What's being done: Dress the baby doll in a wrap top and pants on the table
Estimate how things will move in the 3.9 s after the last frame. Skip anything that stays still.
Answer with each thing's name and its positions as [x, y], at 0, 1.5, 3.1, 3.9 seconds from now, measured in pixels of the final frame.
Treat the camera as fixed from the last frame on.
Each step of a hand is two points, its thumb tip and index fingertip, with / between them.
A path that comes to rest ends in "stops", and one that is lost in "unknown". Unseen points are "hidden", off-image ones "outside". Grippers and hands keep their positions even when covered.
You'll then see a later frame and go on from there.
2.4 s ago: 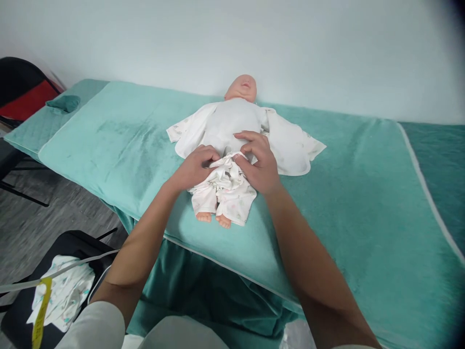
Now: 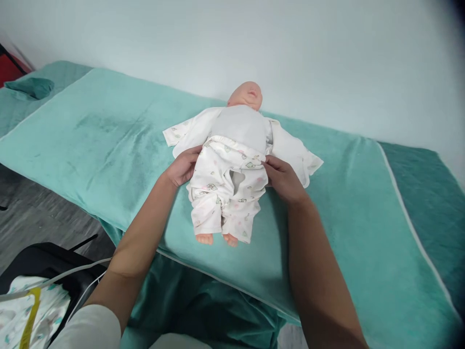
white printed baby pants: [228, 186] [226, 186] [228, 179] [229, 176]
left hand: [211, 161]/[216, 150] [214, 149]/[210, 146] [212, 122]/[207, 127] [224, 108]/[215, 111]
right hand: [254, 165]/[258, 170] [254, 154]/[256, 151] [253, 126]/[258, 131] [250, 115]/[254, 118]

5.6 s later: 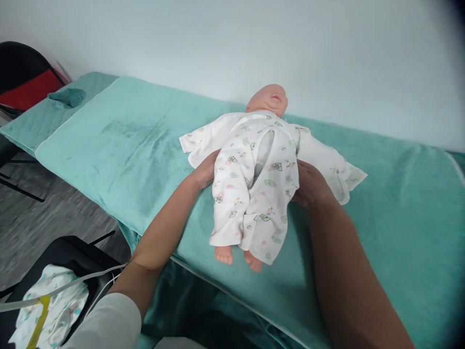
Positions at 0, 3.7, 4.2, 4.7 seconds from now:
right hand: [276, 159]/[279, 168] [289, 153]/[292, 152] [288, 142]/[287, 138] [278, 135]/[281, 138]

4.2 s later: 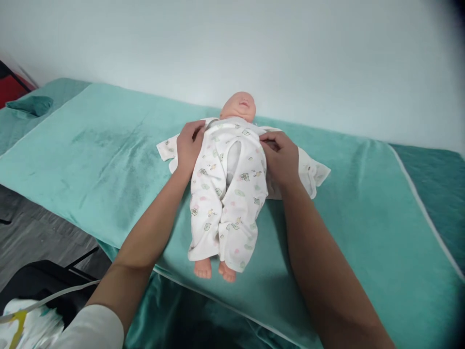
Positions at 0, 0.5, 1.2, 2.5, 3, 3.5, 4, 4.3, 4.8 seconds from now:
white printed baby pants: [229, 189] [228, 192] [231, 193] [216, 198] [212, 205] [218, 199] [219, 198] [219, 196] [217, 202]
left hand: [203, 132]/[207, 126] [228, 130]/[220, 133] [216, 124]/[218, 125] [191, 256]/[191, 257] [182, 268]/[182, 267] [183, 268]/[181, 260] [217, 272]/[223, 259] [224, 268]/[222, 263] [212, 284]/[207, 284]
right hand: [259, 145]/[258, 141] [250, 139]/[254, 141] [255, 130]/[256, 128] [213, 264]/[204, 254] [197, 272]/[194, 274] [239, 276]/[246, 266] [236, 281]/[235, 280] [236, 283]/[236, 281] [234, 294]/[236, 298]

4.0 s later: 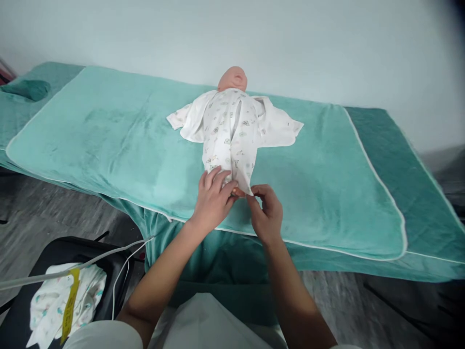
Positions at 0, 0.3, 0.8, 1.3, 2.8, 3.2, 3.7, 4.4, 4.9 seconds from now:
left hand: [234, 195]/[237, 185] [238, 193]/[236, 189] [234, 195]/[230, 197] [223, 193]/[221, 189] [219, 142]/[221, 136] [215, 142]/[216, 144] [214, 143]/[211, 146] [206, 146]/[206, 151] [204, 146]/[205, 150]
right hand: [248, 194]/[248, 193] [248, 195]/[248, 193] [248, 203]/[250, 204] [240, 200]/[248, 196] [242, 147]/[241, 145] [243, 157]/[240, 158] stops

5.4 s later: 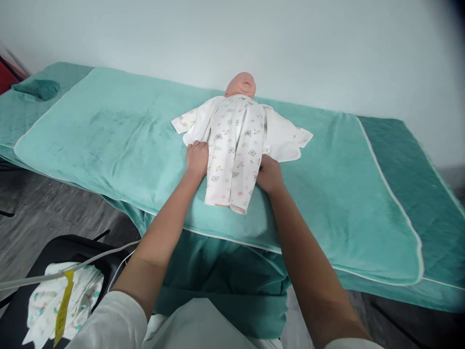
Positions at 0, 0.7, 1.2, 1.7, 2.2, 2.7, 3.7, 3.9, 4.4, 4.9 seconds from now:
white printed wrap top: [272, 132] [272, 132] [272, 132] [272, 134] [266, 130] [254, 122] [239, 125] [237, 124] [235, 122] [234, 121]
left hand: [207, 151]/[208, 154] [208, 151]/[208, 154] [208, 151]/[208, 154] [208, 150]/[208, 154] [207, 150]/[207, 153] [207, 148]/[208, 154] [191, 148]/[195, 142] [190, 146]/[192, 139] [196, 138]/[187, 133] [199, 135]/[201, 131]
right hand: [248, 167]/[250, 172] [249, 166]/[250, 170] [255, 162]/[255, 164] [290, 155]/[303, 154] unknown

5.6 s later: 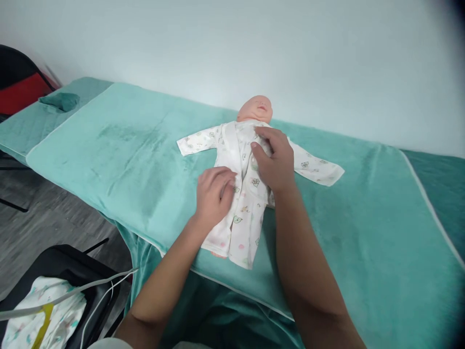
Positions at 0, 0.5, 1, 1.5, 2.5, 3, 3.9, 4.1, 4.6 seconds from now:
white printed wrap top: [243, 157] [244, 161] [243, 159] [246, 160] [251, 162] stops
left hand: [230, 181]/[237, 178] [226, 183]/[235, 183] [228, 185]/[237, 179] [232, 184]/[236, 181] [254, 118]/[256, 118] [262, 114]/[263, 117] [258, 117]/[259, 116] [254, 122]/[257, 118] [252, 119]/[251, 116]
right hand: [253, 144]/[251, 133] [206, 130]/[222, 129] [236, 119]/[234, 120] [266, 126]/[269, 130] [269, 120]/[268, 123] [269, 118]/[265, 120] [262, 122]/[260, 122] stops

